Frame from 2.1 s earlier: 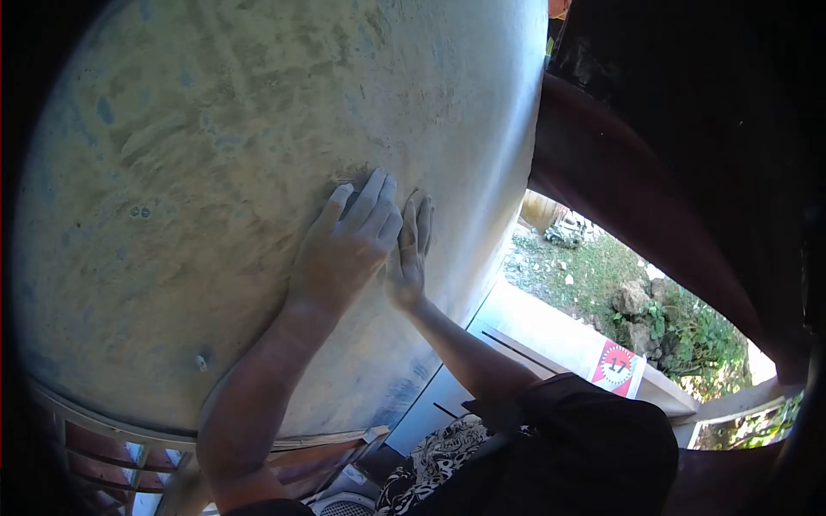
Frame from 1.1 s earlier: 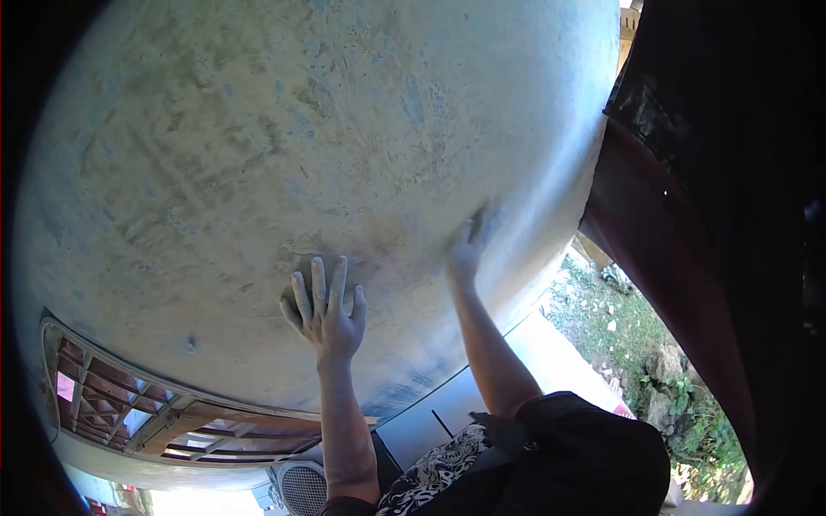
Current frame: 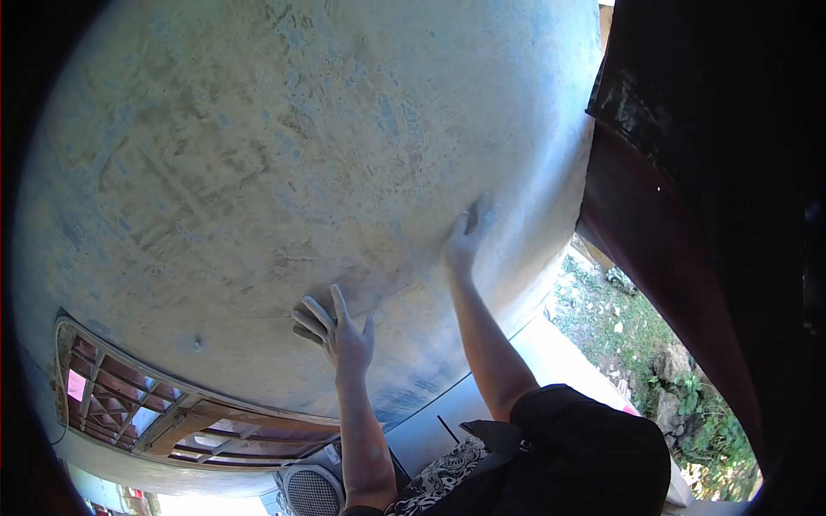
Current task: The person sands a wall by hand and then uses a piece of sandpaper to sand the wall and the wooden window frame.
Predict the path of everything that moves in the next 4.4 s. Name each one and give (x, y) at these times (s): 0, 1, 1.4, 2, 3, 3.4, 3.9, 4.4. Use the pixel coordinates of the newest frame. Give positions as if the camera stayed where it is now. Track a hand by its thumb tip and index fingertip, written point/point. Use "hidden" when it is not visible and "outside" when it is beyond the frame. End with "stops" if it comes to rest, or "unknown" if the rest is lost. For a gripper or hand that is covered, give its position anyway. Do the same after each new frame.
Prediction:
piece of gray sandpaper: (475, 217) (521, 211) (498, 206) (517, 196) (519, 174) (551, 171) (571, 165) (575, 160)
left hand: (371, 316)/(329, 285) (392, 281)/(336, 266) (444, 250)/(387, 227) (448, 245)/(389, 226) (452, 245)/(408, 224) (451, 243)/(409, 224) (469, 230)/(431, 206) (487, 229)/(467, 191)
right hand: (461, 214)/(484, 194) (502, 209)/(517, 189) (489, 222)/(485, 195) (504, 211)/(509, 183) (503, 189)/(516, 162) (544, 171)/(554, 158) (562, 163)/(571, 152) (571, 160)/(574, 146)

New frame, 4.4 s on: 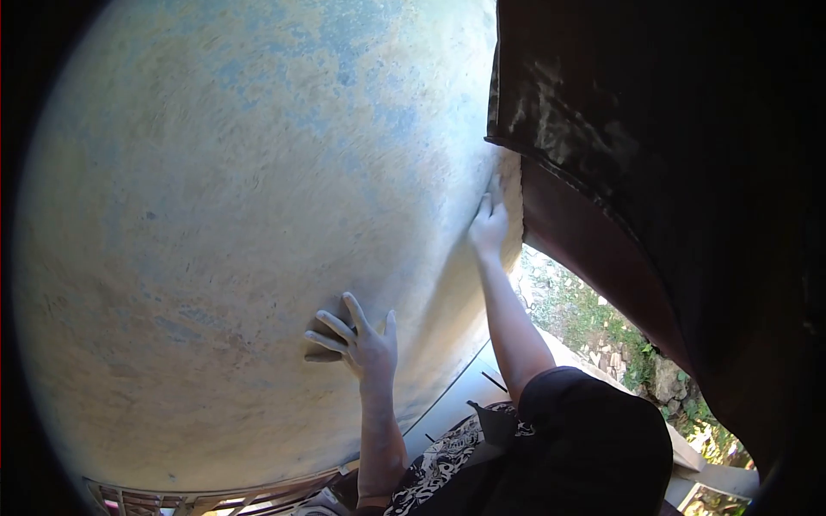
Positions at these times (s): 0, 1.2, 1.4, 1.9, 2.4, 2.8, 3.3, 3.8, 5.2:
piece of gray sandpaper: (493, 193) (491, 187) (484, 189) (497, 178) (492, 164) (439, 238) (434, 234) (454, 194) (423, 240)
left hand: (386, 316)/(343, 293) (395, 315)/(364, 284) (396, 313)/(365, 283) (395, 312)/(361, 284) (395, 313)/(361, 285) (397, 314)/(363, 285) (398, 315)/(368, 285) (378, 326)/(344, 301) (390, 323)/(356, 300)
right hand: (487, 195)/(490, 173) (486, 191)/(492, 169) (480, 194)/(484, 172) (491, 181)/(495, 165) (487, 158)/(497, 139) (423, 255)/(430, 220) (415, 254)/(430, 217) (437, 212)/(450, 178) (401, 263)/(426, 222)

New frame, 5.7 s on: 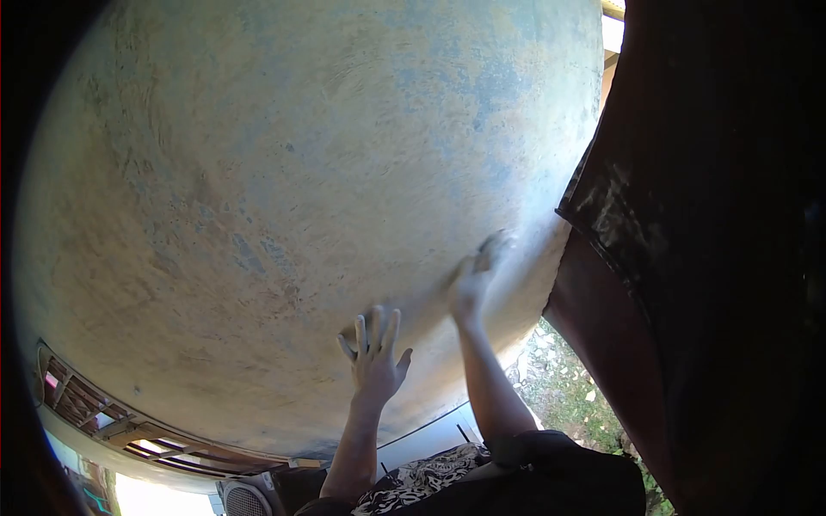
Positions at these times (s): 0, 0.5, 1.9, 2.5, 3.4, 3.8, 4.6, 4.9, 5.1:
piece of gray sandpaper: (494, 249) (513, 228) (464, 246) (456, 261) (519, 232) (532, 246) (506, 232) (471, 270) (518, 256)
left hand: (410, 359)/(404, 316) (345, 309)/(312, 287) (375, 322)/(331, 293) (397, 327)/(350, 291) (413, 334)/(382, 289) (400, 321)/(327, 295) (403, 320)/(354, 285) (403, 323)/(357, 287) (401, 327)/(359, 287)
right hand: (470, 250)/(499, 230) (502, 229)/(516, 216) (445, 260)/(451, 233) (443, 283)/(437, 256) (503, 236)/(516, 215) (520, 249)/(531, 229) (489, 234)/(508, 211) (451, 284)/(446, 258) (510, 259)/(519, 236)

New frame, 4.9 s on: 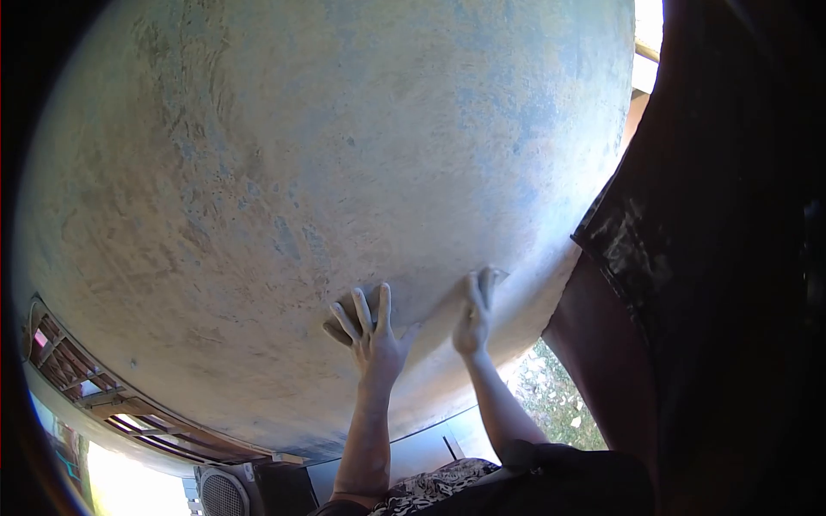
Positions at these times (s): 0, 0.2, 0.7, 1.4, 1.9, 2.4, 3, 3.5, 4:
piece of gray sandpaper: (488, 283) (531, 275) (522, 267) (527, 268) (514, 268) (484, 270) (510, 273) (496, 262) (481, 263)
right hand: (467, 294)/(466, 269) (523, 277)/(534, 256) (512, 269)/(518, 249) (516, 273)/(524, 253) (504, 278)/(509, 260) (466, 282)/(475, 259) (500, 281)/(510, 261) (476, 275)/(485, 250) (464, 280)/(464, 256)

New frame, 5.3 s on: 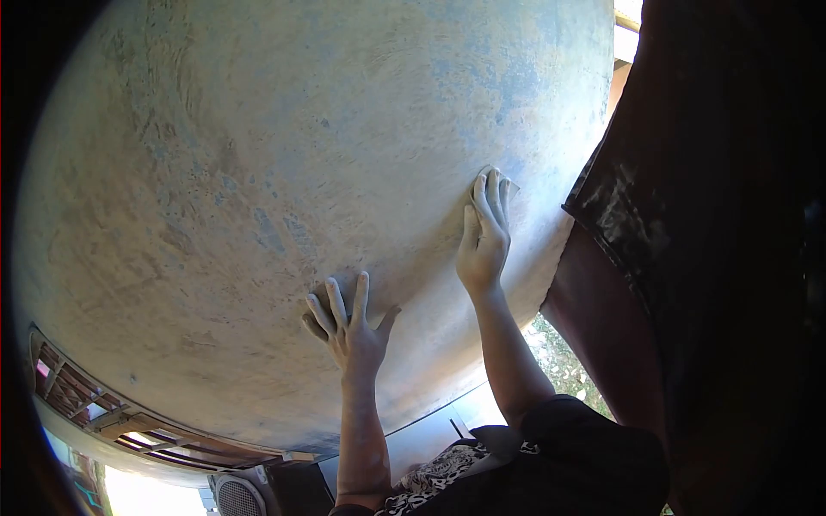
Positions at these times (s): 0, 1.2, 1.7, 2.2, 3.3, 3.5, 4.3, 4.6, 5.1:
piece of gray sandpaper: (494, 190) (478, 229) (482, 220) (483, 225) (458, 244) (513, 201) (511, 189) (475, 230) (493, 230)
left hand: (396, 310)/(358, 276) (376, 252)/(342, 202) (370, 243)/(345, 208) (370, 248)/(347, 212) (377, 260)/(358, 228) (378, 262)/(361, 230) (381, 272)/(372, 245) stops
right hand: (469, 208)/(475, 181) (454, 245)/(456, 219) (455, 235)/(457, 209) (461, 242)/(463, 217) (449, 259)/(451, 235) (499, 207)/(507, 187) (496, 205)/(503, 183) (458, 246)/(464, 221) (475, 237)/(480, 215)

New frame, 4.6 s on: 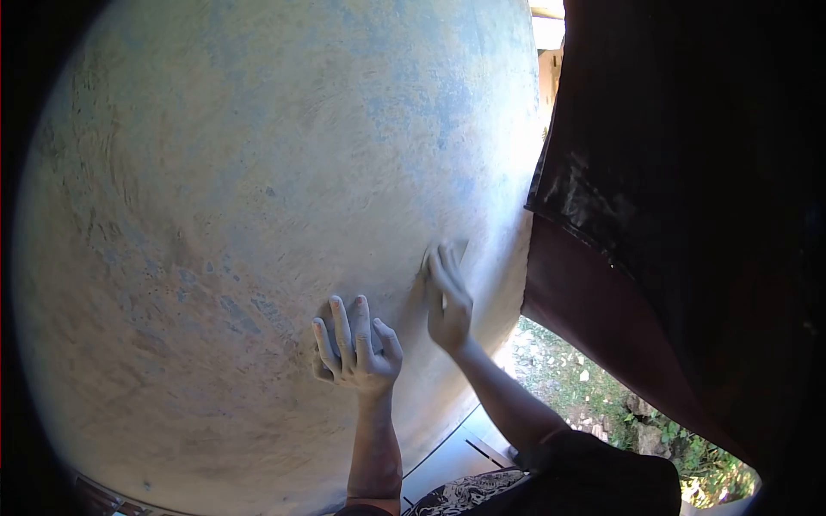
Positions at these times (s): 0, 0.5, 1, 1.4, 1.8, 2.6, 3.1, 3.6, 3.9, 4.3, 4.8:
piece of gray sandpaper: (447, 257) (463, 252) (465, 236) (463, 211) (484, 184) (474, 213) (421, 208) (425, 151) (439, 150) (437, 115) (420, 75)
left hand: (372, 322)/(357, 299) (370, 321)/(351, 302) (380, 320)/(353, 305) (381, 316)/(354, 297) (352, 269)/(342, 231) (357, 281)/(350, 242) (358, 290)/(358, 253) (406, 202)/(424, 144) (427, 190)/(446, 135) (425, 133)/(453, 111) (405, 99)/(431, 81)
right hand: (434, 277)/(433, 251) (448, 264)/(447, 240) (451, 255)/(447, 232) (445, 231)/(447, 205) (467, 195)/(468, 175) (461, 230)/(459, 206) (421, 242)/(396, 239) (404, 204)/(400, 147) (438, 187)/(460, 133) (458, 187)/(471, 145) (458, 220)/(457, 188)

